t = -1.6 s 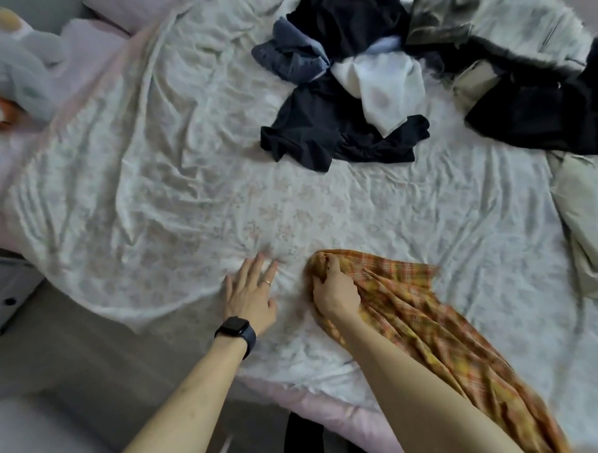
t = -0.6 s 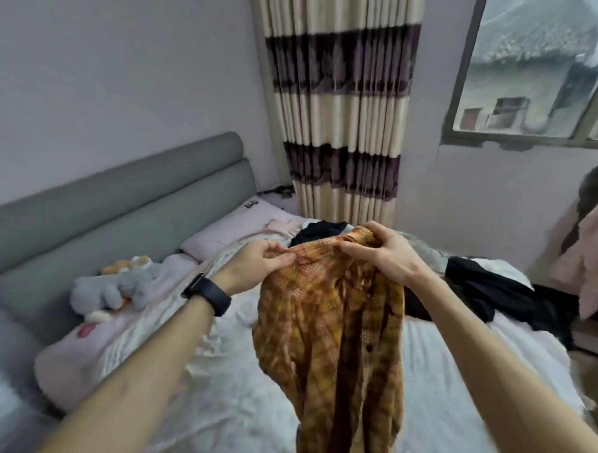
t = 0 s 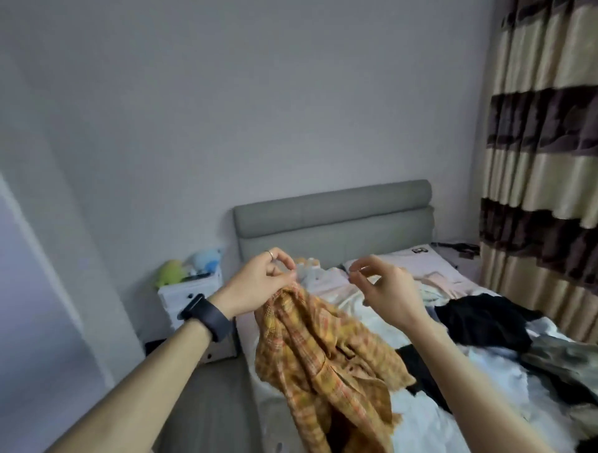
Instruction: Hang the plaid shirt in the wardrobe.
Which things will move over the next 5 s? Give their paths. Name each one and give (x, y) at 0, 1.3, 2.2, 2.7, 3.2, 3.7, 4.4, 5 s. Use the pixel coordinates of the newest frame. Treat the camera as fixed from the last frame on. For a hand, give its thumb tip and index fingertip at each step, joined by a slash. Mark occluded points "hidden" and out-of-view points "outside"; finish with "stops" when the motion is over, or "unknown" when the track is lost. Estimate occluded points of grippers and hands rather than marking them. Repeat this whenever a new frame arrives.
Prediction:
orange plaid shirt: (327, 364) outside hidden hidden hidden hidden hidden hidden
left hand: (295, 272)/(291, 271) outside unknown
right hand: (351, 273)/(351, 273) outside outside unknown

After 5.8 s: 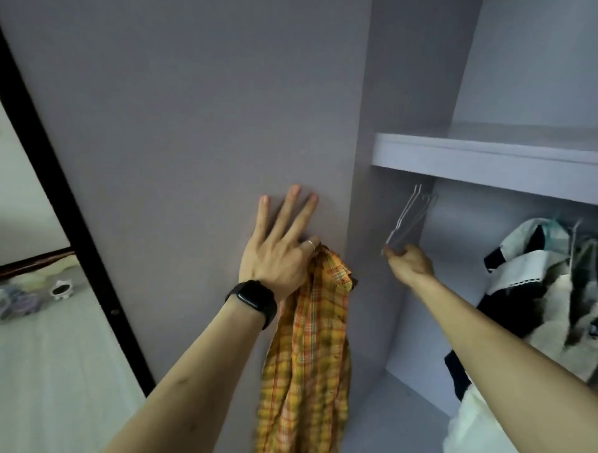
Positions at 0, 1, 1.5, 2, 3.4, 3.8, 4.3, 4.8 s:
orange plaid shirt: (306, 360) (300, 366) (362, 428) outside outside outside outside outside
white wire hanger: (409, 219) (437, 213) (509, 289) outside outside outside outside outside
left hand: (303, 255)/(307, 247) (301, 255)/(302, 254) (418, 314)/(424, 308) (517, 361)/(549, 345) (401, 311)/(384, 309) (457, 330)/(447, 336) (578, 411)/(566, 412) (541, 401)/(529, 385)
right hand: (386, 245)/(399, 252) (442, 209)/(440, 226) (596, 298)/(594, 346) outside outside outside outside (569, 408)/(555, 422)

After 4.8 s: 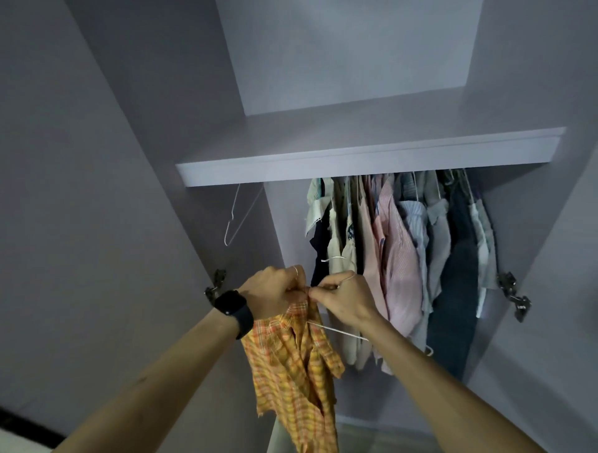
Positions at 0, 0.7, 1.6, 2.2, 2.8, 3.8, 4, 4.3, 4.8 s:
orange plaid shirt: (294, 374) (282, 335) (270, 324) (303, 333) (286, 338) (290, 346) (289, 346) (293, 350) (305, 337)
white wire hanger: (341, 318) (296, 235) (264, 251) (295, 252) (288, 277) (290, 279) (285, 278) (286, 288) (298, 275)
left hand: (305, 292)/(300, 287) (250, 228)/(252, 221) (226, 242)/(227, 229) (275, 267)/(277, 256) (233, 280)/(230, 261) (286, 250)/(286, 254) (271, 266)/(264, 251) (265, 277)/(264, 275) (268, 269)/(267, 267)
right hand: (309, 290)/(312, 297) (312, 295)/(321, 304) (301, 222)/(307, 231) (278, 259)/(283, 264) (326, 262)/(329, 267) (308, 273)/(305, 264) (306, 264)/(307, 262) (304, 276)/(305, 273) (318, 264)/(319, 260)

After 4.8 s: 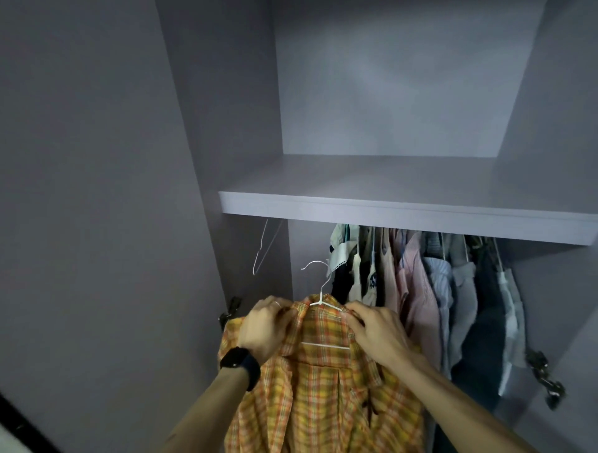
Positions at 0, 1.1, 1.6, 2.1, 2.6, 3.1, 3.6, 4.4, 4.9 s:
orange plaid shirt: (320, 388) (292, 357) (297, 327) (314, 312) (312, 310) (320, 297) (320, 297) hidden hidden
white wire hanger: (322, 319) (300, 294) (320, 249) (327, 230) (322, 234) (327, 229) (327, 229) hidden hidden
left hand: (291, 308)/(290, 305) (228, 293)/(221, 265) (223, 299)/(225, 271) (222, 301)/(225, 273) (224, 302)/(223, 274) (312, 337)/(306, 305) (420, 406)/(435, 382) unknown
right hand: (343, 312)/(344, 307) (307, 303)/(311, 306) (316, 256)/(320, 255) (319, 232)/(325, 235) (319, 258)/(323, 250) (352, 326)/(348, 318) (452, 445)/(455, 432) unknown

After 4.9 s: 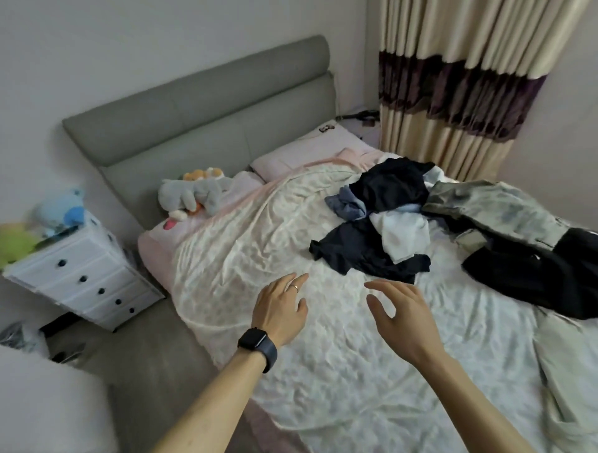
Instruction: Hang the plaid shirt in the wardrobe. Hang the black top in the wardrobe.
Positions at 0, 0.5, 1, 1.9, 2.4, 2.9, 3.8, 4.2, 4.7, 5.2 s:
black top: (360, 250) (360, 250) (361, 244) (387, 356) (392, 364) (395, 322) outside outside outside outside
left hand: (303, 295)/(304, 269) (299, 259)/(301, 246) (299, 276)/(301, 264) (335, 348)/(343, 334) (364, 378)/(371, 370) (380, 290)/(378, 290) outside outside unknown
right hand: (369, 298)/(366, 285) (335, 248)/(340, 241) (319, 253)/(322, 242) (429, 420)/(424, 409) (411, 444)/(414, 429) (473, 344)/(469, 338) (232, 375)/(208, 388) outside outside outside

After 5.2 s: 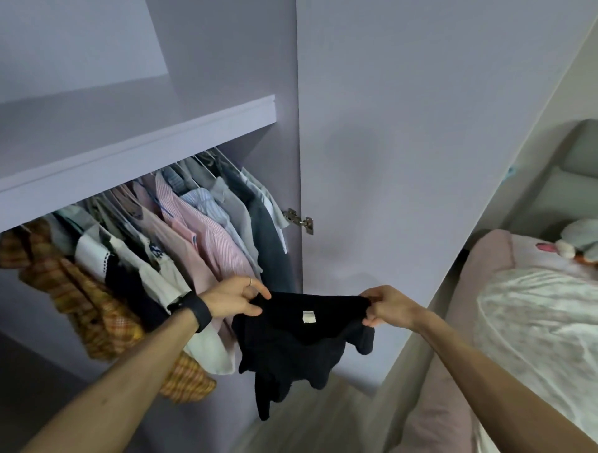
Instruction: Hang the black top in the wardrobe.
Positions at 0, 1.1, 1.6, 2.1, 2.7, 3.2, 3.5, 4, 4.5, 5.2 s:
black top: (301, 341) (234, 350) outside outside outside outside outside outside (247, 430) (263, 387)
white wire hanger: hidden outside outside outside outside outside (36, 378) (162, 394) (234, 361) (261, 355)
left hand: (255, 314)/(268, 299) (223, 320)/(211, 307) (40, 447)/(11, 450) outside outside outside outside (160, 432)/(151, 405) (203, 433)/(204, 397) (226, 369)/(213, 373)
right hand: (370, 322)/(359, 315) (219, 311)/(210, 308) (69, 414)/(56, 422) outside outside outside (96, 370)/(129, 389) (241, 365)/(273, 373) (237, 332)/(236, 342) (215, 358)/(233, 366)

